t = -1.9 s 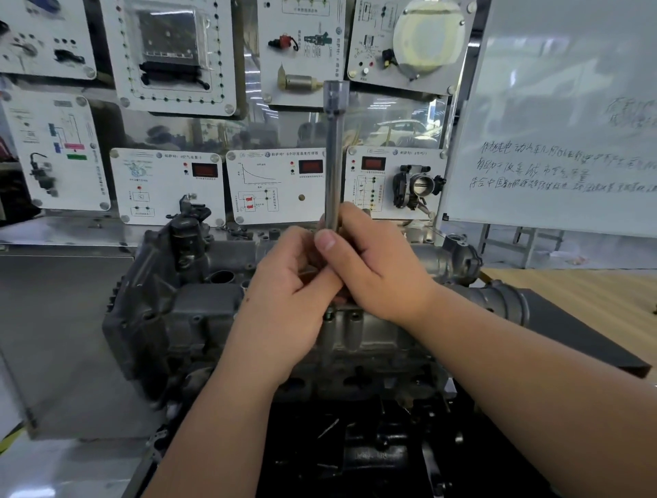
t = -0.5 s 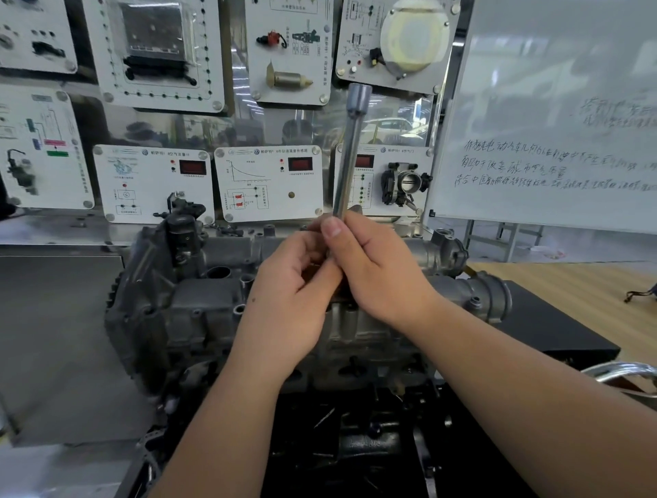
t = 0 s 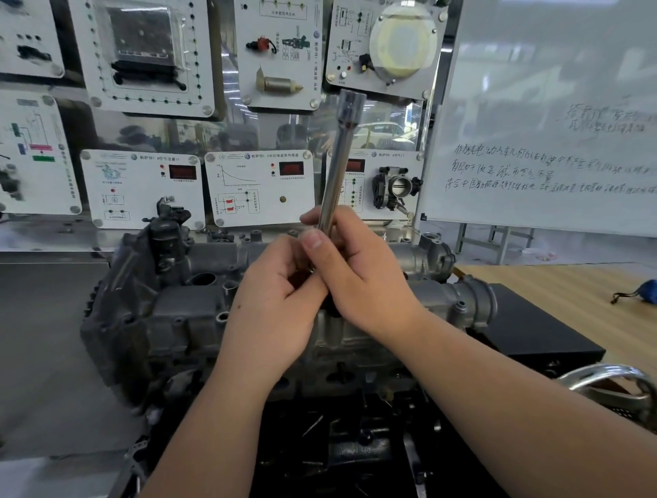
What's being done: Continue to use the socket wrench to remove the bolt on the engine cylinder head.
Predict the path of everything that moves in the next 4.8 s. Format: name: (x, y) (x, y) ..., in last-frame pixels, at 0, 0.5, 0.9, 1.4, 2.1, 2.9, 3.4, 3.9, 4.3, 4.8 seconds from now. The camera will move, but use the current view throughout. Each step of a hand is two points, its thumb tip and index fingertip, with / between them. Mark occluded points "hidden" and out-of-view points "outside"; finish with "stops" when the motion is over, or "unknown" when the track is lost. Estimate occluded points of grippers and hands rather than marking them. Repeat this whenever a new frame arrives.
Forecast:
long steel socket wrench extension: (333, 191) (334, 191) (327, 199) (326, 195) (332, 194) (314, 193) (311, 191) (308, 191) (313, 194) (306, 199)
left hand: (328, 255)/(331, 245) (329, 253)/(339, 245) (318, 234)/(347, 242) (329, 247)/(326, 245) (322, 245)/(346, 233) (314, 247)/(332, 242) (323, 254)/(341, 241) (322, 256)/(318, 248) (322, 294)/(323, 262) (284, 52)/(325, 90)
right hand: (305, 232)/(299, 225) (307, 194)/(302, 192) (316, 155)/(305, 183) (310, 153)/(299, 171) (312, 226)/(315, 259) (307, 226)/(278, 215) (307, 234)/(284, 236) (304, 233)/(277, 234) (300, 245)/(296, 263) (291, 253)/(301, 281)

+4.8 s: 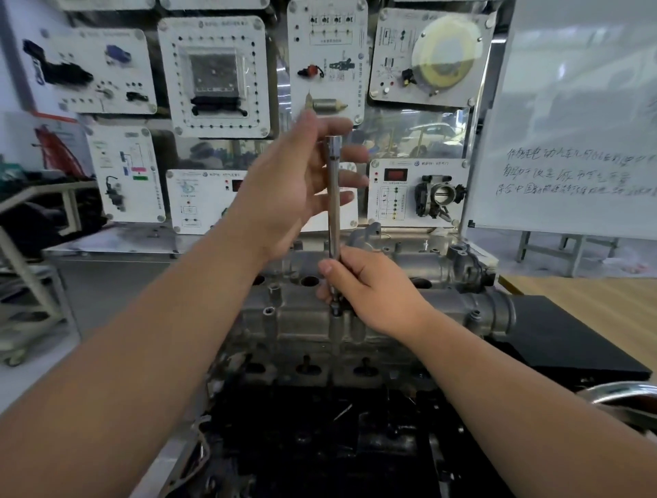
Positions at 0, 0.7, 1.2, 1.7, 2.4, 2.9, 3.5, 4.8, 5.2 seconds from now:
long steel socket wrench extension: (335, 218) (340, 219) (348, 217) (347, 216) (337, 216) (337, 214) (329, 211) (338, 217) (351, 219)
left hand: (313, 114)/(347, 135) (334, 128)/(368, 158) (343, 125)/(374, 165) (354, 165)/(370, 185) (335, 226)/(353, 230) (331, 227)/(353, 231) (337, 120)/(354, 140) (348, 177)/(339, 181) (367, 117)/(390, 143)
right hand: (321, 262)/(330, 285) (324, 268)/(329, 299) (329, 258)/(328, 277) (328, 263)/(325, 277) (331, 264)/(326, 289) (330, 264)/(327, 290) (313, 250)/(336, 282) (312, 254)/(340, 290) (323, 261)/(339, 290)

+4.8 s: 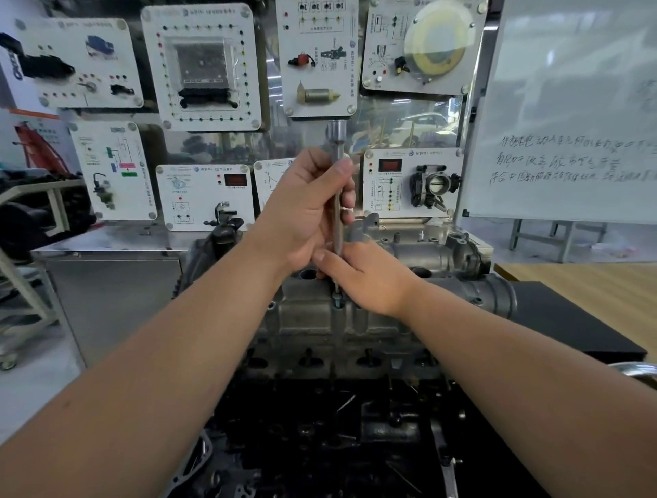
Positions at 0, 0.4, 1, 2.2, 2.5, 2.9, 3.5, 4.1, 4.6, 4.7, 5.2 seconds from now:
long steel socket wrench extension: (338, 207) (351, 209) (351, 206) (339, 203) (333, 204) (340, 211) (340, 207) (339, 204) (340, 207) (340, 208) (334, 208)
left hand: (347, 166)/(338, 171) (366, 103)/(390, 130) (399, 113)/(356, 143) (353, 248)/(359, 269) (335, 261)/(351, 257) (358, 254)/(349, 258) (357, 262)/(358, 263) (343, 246)/(347, 257) (345, 236)/(365, 253) (345, 239)/(365, 256) (348, 248)/(365, 262)
right hand: (312, 246)/(341, 282) (324, 253)/(341, 282) (320, 246)/(335, 280) (321, 111)/(349, 119) (319, 125)/(313, 142) (345, 110)/(319, 139) (338, 121)/(322, 138) (348, 102)/(317, 137) (355, 101)/(319, 134) (354, 97)/(331, 126) (321, 100)/(315, 124)

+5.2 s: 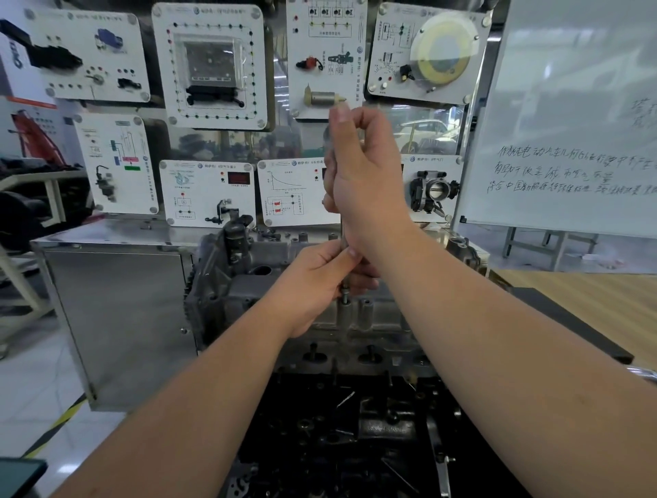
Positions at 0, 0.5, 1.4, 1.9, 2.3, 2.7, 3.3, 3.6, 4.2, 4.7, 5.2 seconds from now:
right hand: (341, 107)/(334, 129) (349, 110)/(347, 132) (361, 112)/(351, 129) (347, 119)/(322, 135) (341, 122)/(328, 125) (334, 129)/(317, 149) (359, 124)/(344, 133) (364, 119)/(332, 134) (346, 113)/(341, 125) (353, 115)/(323, 134) (353, 141)/(326, 164)

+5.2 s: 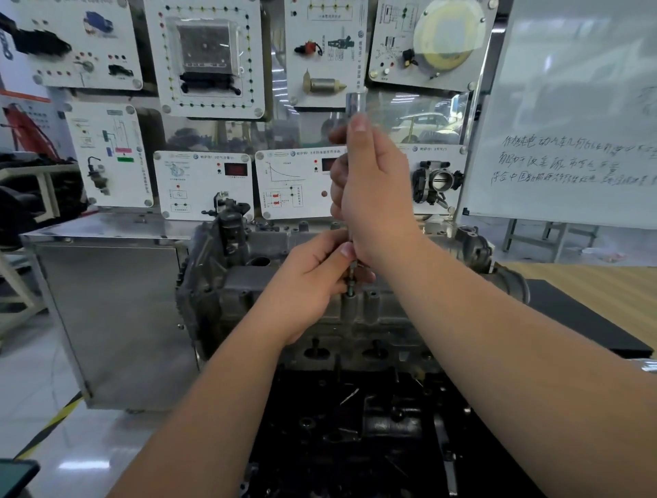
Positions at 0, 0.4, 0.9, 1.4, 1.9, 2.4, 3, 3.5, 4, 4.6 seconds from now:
long steel socket wrench extension: (353, 189) (356, 188) (349, 186) (367, 187) (360, 185) (368, 183) (358, 184) stops
left hand: (352, 240)/(372, 238) (353, 238)/(378, 248) (362, 239)/(359, 245) (368, 244)/(369, 243) (359, 238)/(372, 237) (358, 234)/(379, 234) (353, 237)/(377, 238) (362, 232)/(389, 226) (369, 241)/(374, 241) (360, 230)/(379, 235)
right hand: (360, 115)/(330, 141) (360, 150)/(337, 178) (333, 184)/(332, 197) (345, 163)/(342, 175) (350, 168)/(342, 171) (351, 211)/(356, 234) (348, 221)/(322, 216) (353, 213)/(325, 207) (354, 210)/(327, 218) (357, 209)/(326, 218)

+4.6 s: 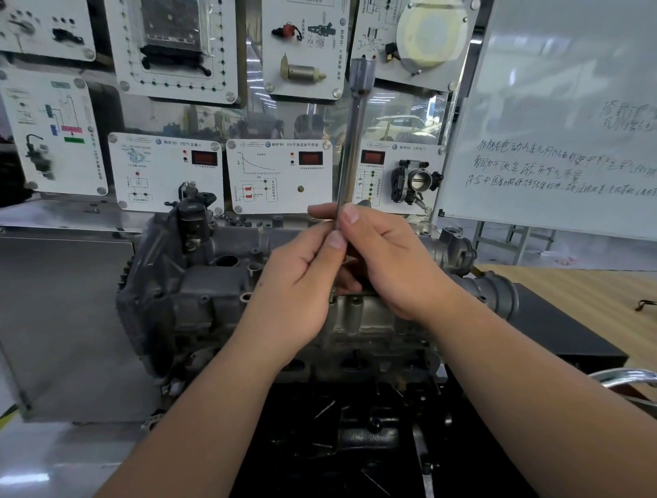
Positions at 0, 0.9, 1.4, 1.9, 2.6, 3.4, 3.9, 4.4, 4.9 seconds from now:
left hand: (345, 228)/(365, 234) (341, 235)/(361, 228) (340, 232)/(370, 236) (353, 238)/(351, 245) (333, 231)/(363, 229) (346, 234)/(353, 238) (347, 249)/(354, 243) (350, 237)/(355, 241) (350, 239)/(351, 241)
right hand: (341, 203)/(304, 212) (344, 203)/(332, 199) (344, 180)/(343, 204) (346, 185)/(343, 215) (342, 196)/(336, 224) (335, 197)/(334, 229) (335, 201)/(338, 239) (340, 193)/(327, 209) (345, 195)/(331, 229)

